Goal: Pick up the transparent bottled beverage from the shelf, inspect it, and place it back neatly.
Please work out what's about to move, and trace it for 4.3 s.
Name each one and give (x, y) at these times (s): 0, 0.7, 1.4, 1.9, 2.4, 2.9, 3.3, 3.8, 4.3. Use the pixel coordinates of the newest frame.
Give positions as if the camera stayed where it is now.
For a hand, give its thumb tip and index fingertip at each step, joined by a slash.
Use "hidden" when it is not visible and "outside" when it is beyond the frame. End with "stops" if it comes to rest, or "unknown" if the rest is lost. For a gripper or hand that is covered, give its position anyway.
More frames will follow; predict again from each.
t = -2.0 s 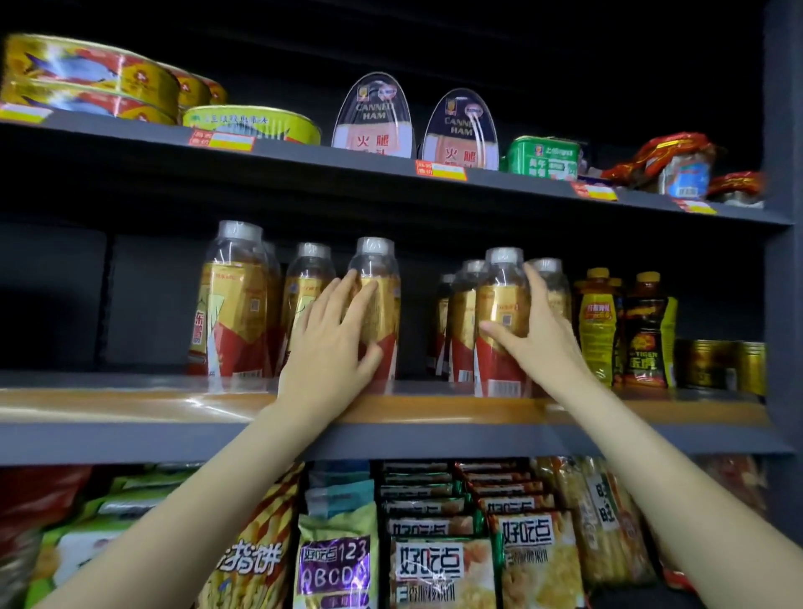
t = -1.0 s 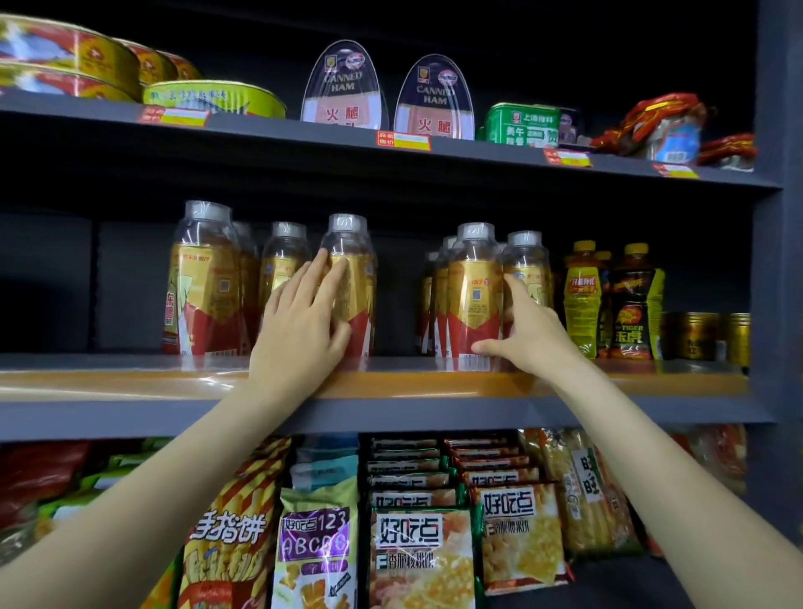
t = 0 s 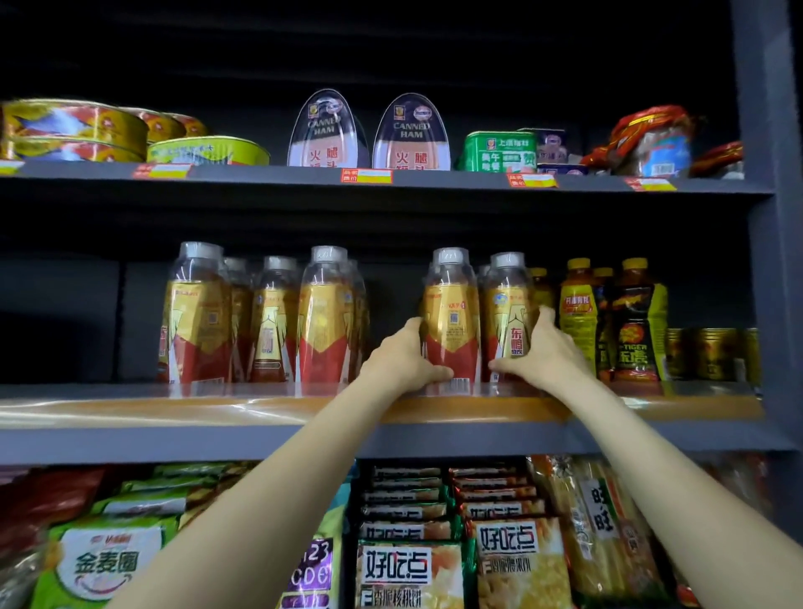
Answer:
clear drink bottle with gold and red label: (326, 321) (326, 321) (351, 286) (345, 287) (327, 295) (328, 298) (344, 307) (351, 302) (337, 297)
left hand: (455, 370)/(422, 316) (314, 323)/(317, 286) (250, 354)/(254, 350) (270, 308)/(304, 328) (276, 319)/(270, 245) (311, 351)/(294, 281) (304, 353)/(290, 275) (315, 388)/(332, 319) (318, 381)/(292, 288)
right hand: (484, 364)/(540, 306) (403, 309)/(425, 260) (313, 323)/(390, 246) (349, 283)/(389, 265) (357, 270)/(372, 292) (348, 280)/(354, 287) (375, 286)/(390, 297) (314, 351)/(360, 277) (322, 310)/(365, 271)

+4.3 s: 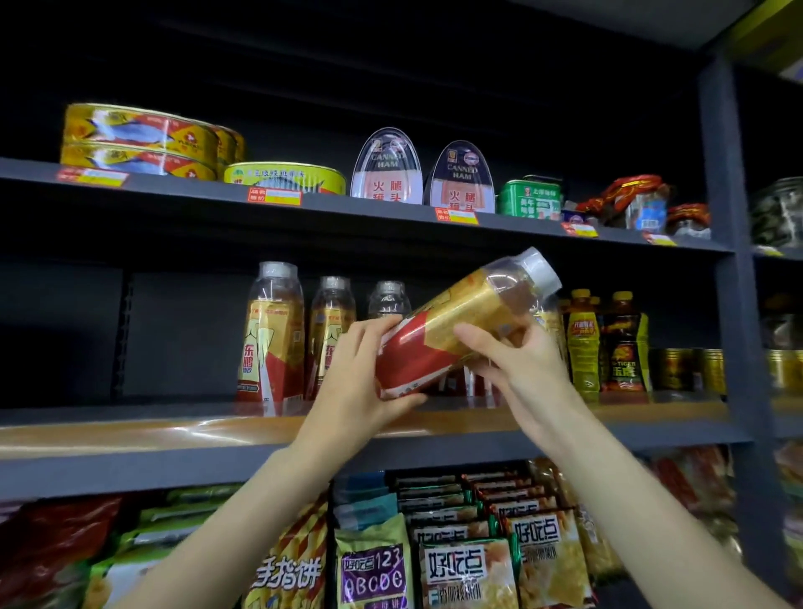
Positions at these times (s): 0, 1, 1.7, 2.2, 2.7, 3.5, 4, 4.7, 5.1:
clear drink bottle with gold and red label: (462, 324) (442, 340) (441, 346) (434, 351) (436, 342) stops
clear drink bottle with gold and red label: (389, 329) (389, 329) (389, 329) (389, 329) (379, 344) (473, 304) (625, 450) outside outside
left hand: (428, 397)/(405, 314) (367, 353)/(375, 324) (373, 353)/(379, 350) (369, 354)/(368, 373) (367, 360)/(365, 378) (447, 365)/(422, 305) (498, 470)/(486, 385) outside outside
right hand: (459, 336)/(475, 302) (421, 339)/(457, 250) (446, 367)/(421, 292) (438, 338)/(417, 292) (380, 366)/(403, 331) (467, 319)/(480, 269) (624, 411)/(571, 386) outside outside

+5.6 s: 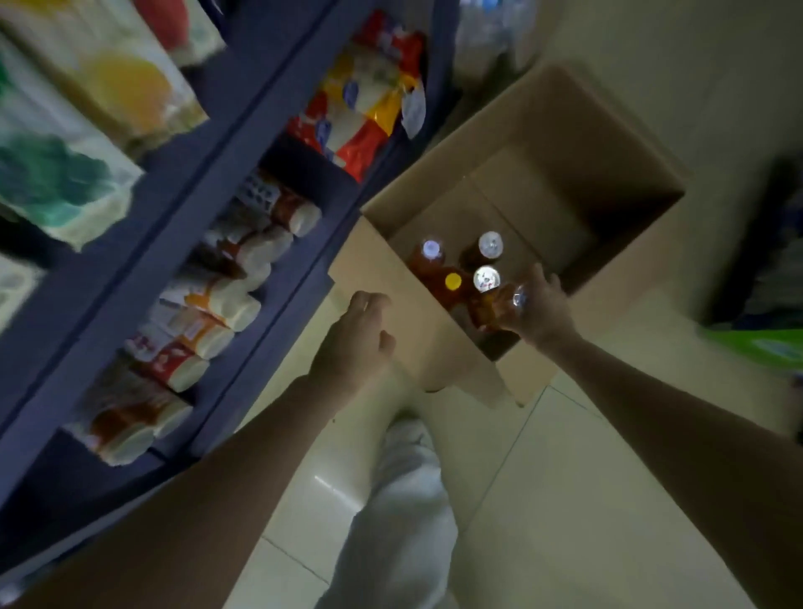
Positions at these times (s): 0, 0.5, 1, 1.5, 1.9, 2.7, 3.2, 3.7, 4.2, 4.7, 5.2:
clear drink bottle with gold and red label: (499, 305) (482, 313) hidden hidden hidden hidden hidden hidden hidden hidden hidden
left hand: (386, 330)/(387, 299) (391, 331)/(401, 307) unknown
right hand: (494, 312)/(523, 269) (494, 317)/(496, 297) unknown

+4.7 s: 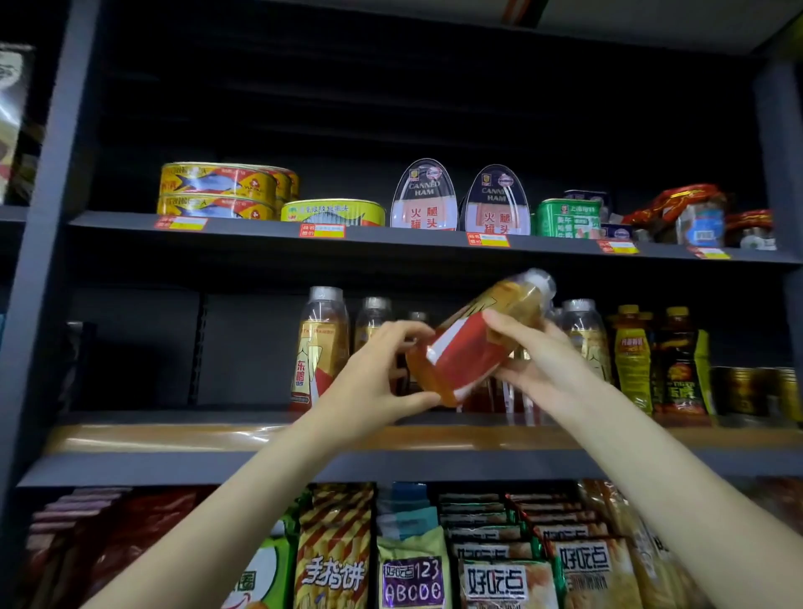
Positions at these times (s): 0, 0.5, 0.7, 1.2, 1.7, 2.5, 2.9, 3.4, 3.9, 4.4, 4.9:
clear drink bottle with gold and red label: (481, 339) (473, 327) (480, 332) (489, 330) (460, 358) (477, 362) (479, 375) stops
clear drink bottle with gold and red label: (419, 361) (419, 361) (419, 361) (419, 361) (419, 361) (419, 361) (416, 362) (422, 363) (452, 344) (450, 333) (488, 328)
left hand: (444, 395)/(440, 333) (454, 398)/(423, 337) (446, 397)/(417, 332) (386, 397)/(400, 352) (399, 376)/(397, 369) (384, 356)/(371, 337) (361, 348)/(352, 327) (358, 350)/(351, 340) (376, 335)/(367, 320) (460, 369)/(420, 300) (461, 363)/(434, 328)
right hand: (481, 316)/(493, 303) (462, 342)/(484, 290) (465, 335)/(483, 307) (465, 339)/(491, 276) (442, 375)/(457, 284) (473, 365)/(455, 304) (400, 348)/(416, 299) (409, 354)/(418, 299) (448, 332)/(484, 274) (494, 320)/(487, 312) (509, 319)/(534, 284)

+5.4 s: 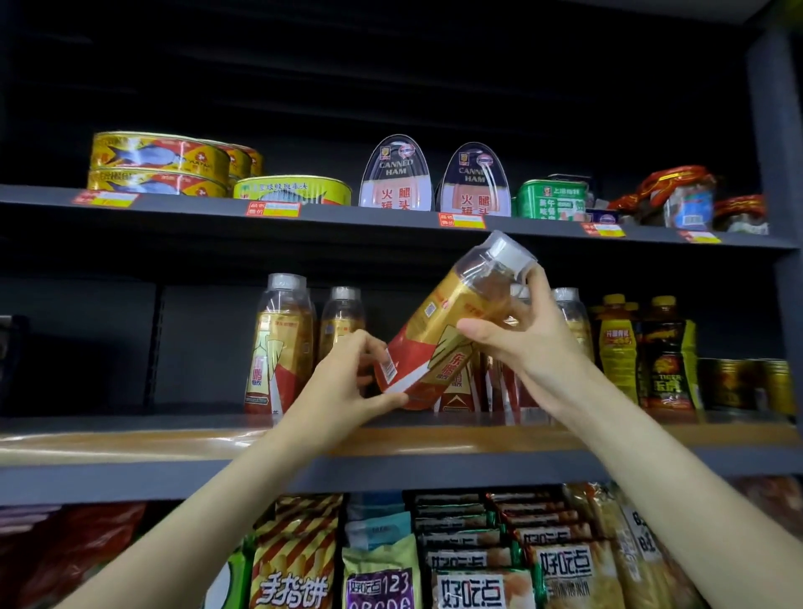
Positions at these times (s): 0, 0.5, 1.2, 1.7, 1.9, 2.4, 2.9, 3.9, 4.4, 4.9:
clear drink bottle with gold and red label: (452, 326) (467, 304) (462, 356) (470, 356) (470, 356) (467, 367) stops
clear drink bottle with gold and red label: (341, 345) (341, 345) (341, 345) (341, 345) (341, 345) (341, 345) (370, 352) (455, 329) (444, 323) (463, 320)
left hand: (406, 391)/(388, 361) (378, 375)/(379, 341) (426, 377)/(422, 338) (469, 393)/(442, 318) (467, 390)/(443, 322) (304, 364)/(284, 302) (303, 358)/(265, 299) (428, 380)/(407, 289) (424, 364)/(407, 273) (422, 381)/(398, 310)
right hand: (459, 330)/(487, 261) (451, 305)/(491, 226) (447, 336)/(470, 268) (510, 388)/(536, 306) (513, 387)/(535, 306) (348, 367)/(370, 291) (347, 367)/(389, 288) (473, 299)/(478, 304) (481, 297)/(480, 318) (493, 300)/(486, 288)

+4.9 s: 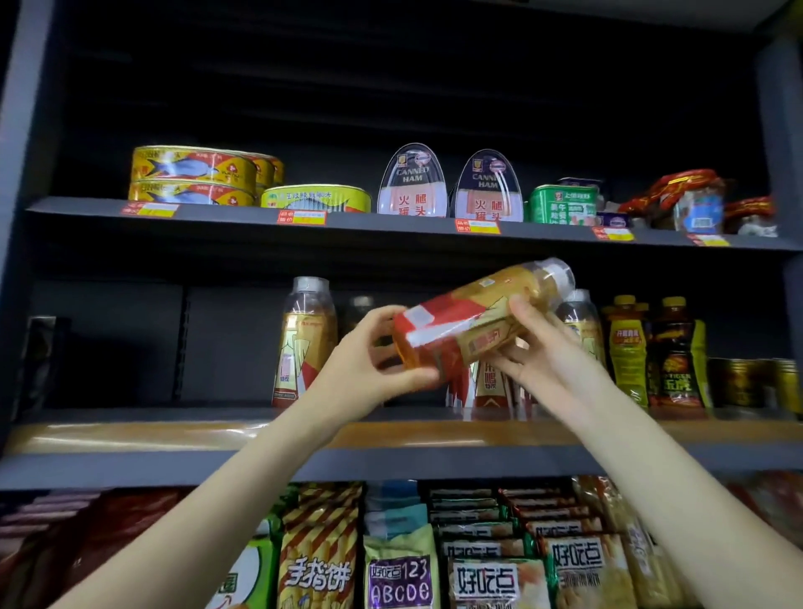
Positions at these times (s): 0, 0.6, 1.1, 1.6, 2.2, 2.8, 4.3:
clear drink bottle with gold and red label: (481, 320) (472, 330) (457, 318) (498, 313) (450, 310) (412, 352) (420, 360)
clear drink bottle with gold and red label: (359, 329) (359, 329) (359, 329) (359, 329) (359, 329) (359, 329) (365, 351)
left hand: (443, 377)/(418, 311) (432, 372)/(403, 299) (449, 386)/(429, 306) (437, 380)/(450, 325) (328, 351)/(318, 295) (326, 353)/(313, 302) (327, 352)/(316, 302)
right hand: (507, 302)/(501, 290) (486, 329)/(491, 295) (471, 353)/(478, 294) (516, 301)/(512, 277) (433, 308)/(459, 251) (399, 361)/(408, 278) (365, 351)/(379, 281)

